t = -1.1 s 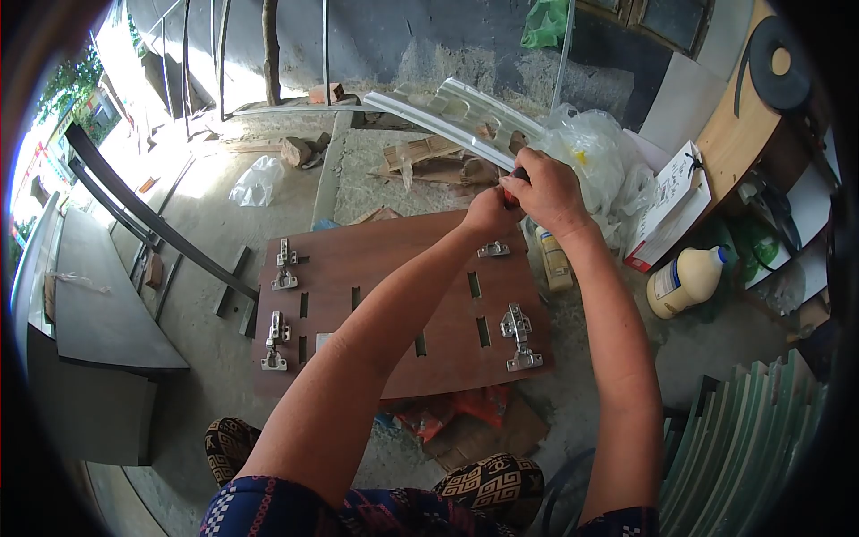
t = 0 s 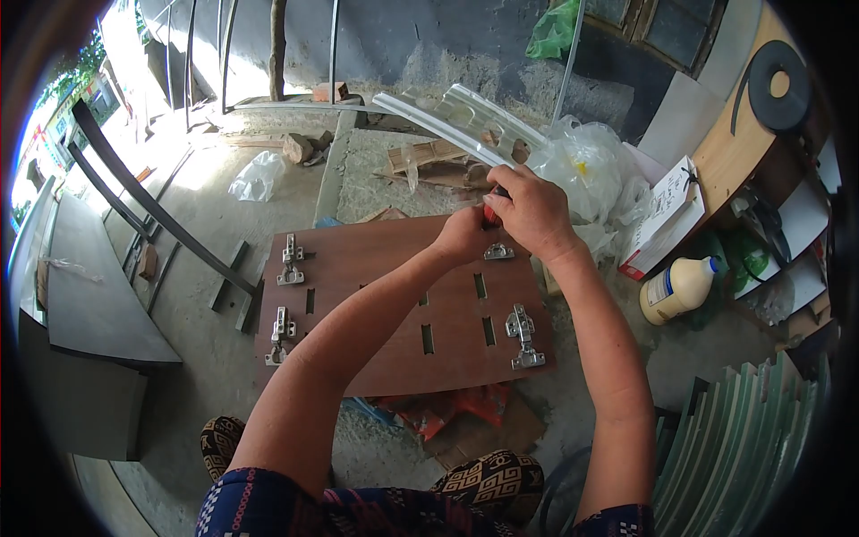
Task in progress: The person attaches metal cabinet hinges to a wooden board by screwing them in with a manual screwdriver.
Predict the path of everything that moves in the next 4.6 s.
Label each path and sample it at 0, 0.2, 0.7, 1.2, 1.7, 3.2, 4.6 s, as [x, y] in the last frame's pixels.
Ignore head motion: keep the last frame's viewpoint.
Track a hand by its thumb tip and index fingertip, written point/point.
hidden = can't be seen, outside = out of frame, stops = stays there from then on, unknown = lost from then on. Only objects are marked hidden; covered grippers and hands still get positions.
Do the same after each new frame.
red and black screwdriver: [493, 211] [493, 210] [492, 213] [498, 214] [494, 218] [550, 205] [546, 206]
left hand: [501, 236]/[493, 227] [500, 237]/[493, 224] [503, 233]/[493, 225] [506, 238]/[495, 228] [503, 242]/[493, 229] [552, 232]/[540, 218] [550, 232]/[535, 217]
right hand: [490, 196]/[498, 185] [495, 198]/[500, 188] [482, 197]/[510, 195] [500, 204]/[506, 194] [485, 203]/[514, 197] [561, 188]/[563, 178] [552, 186]/[559, 182]

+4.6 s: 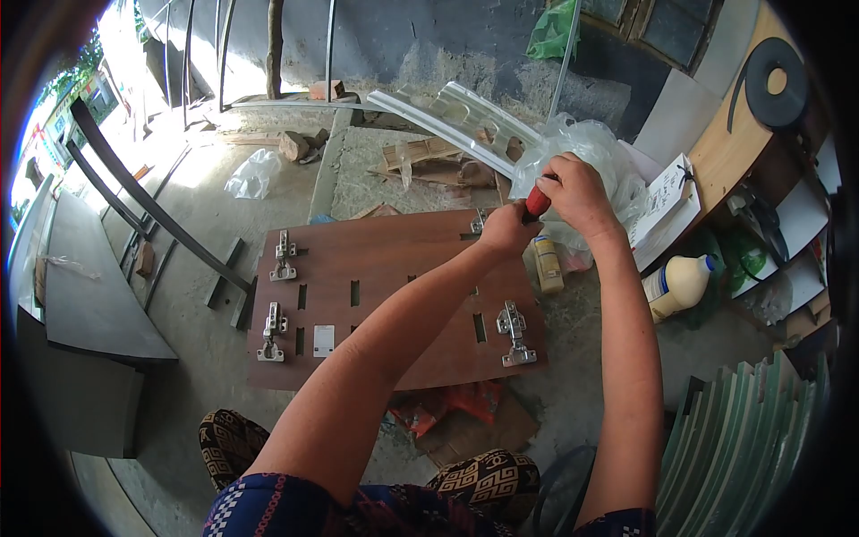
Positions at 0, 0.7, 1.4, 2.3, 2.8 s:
right hand: [542, 181]/[549, 177] [535, 186]/[555, 186] [530, 184]/[554, 184] [536, 187]/[544, 185] [521, 185]/[546, 183]

